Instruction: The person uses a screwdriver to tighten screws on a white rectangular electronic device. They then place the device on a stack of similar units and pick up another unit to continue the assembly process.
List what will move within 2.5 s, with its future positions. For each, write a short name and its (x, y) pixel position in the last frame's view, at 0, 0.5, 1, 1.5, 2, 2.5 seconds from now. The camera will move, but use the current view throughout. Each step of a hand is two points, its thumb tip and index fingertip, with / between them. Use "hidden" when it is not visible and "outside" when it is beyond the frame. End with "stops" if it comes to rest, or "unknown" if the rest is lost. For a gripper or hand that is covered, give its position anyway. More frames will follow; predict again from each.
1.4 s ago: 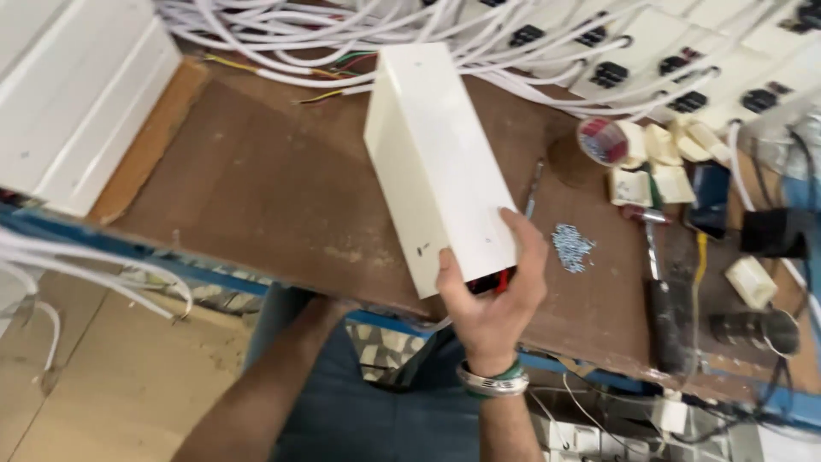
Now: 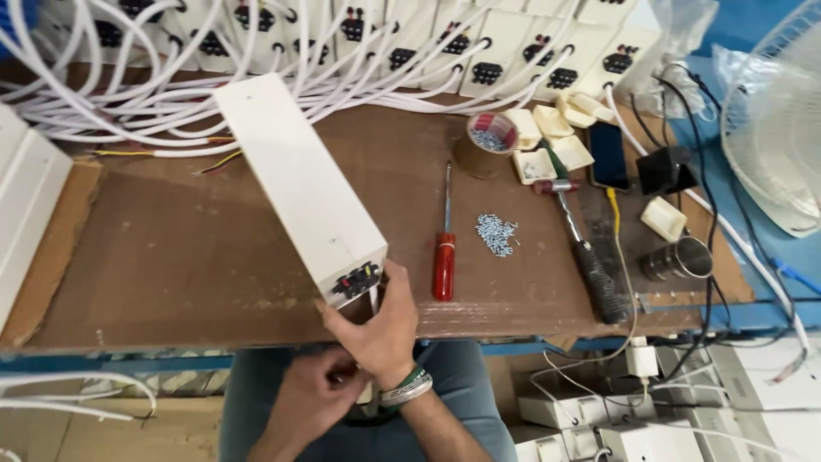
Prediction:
red-handled screwdriver: (445, 236) (445, 236) (445, 236) (450, 234) (462, 201) (458, 200)
left hand: (365, 376)/(358, 366) (302, 271)/(312, 282) (310, 271)/(317, 280) (309, 270)/(318, 280) (307, 268)/(315, 282) (307, 273)/(314, 286)
right hand: (326, 301)/(379, 259) (426, 277)/(414, 268) (542, 122)/(547, 115) (459, 242)/(455, 223) (455, 220)/(470, 200) (435, 244)/(439, 241)

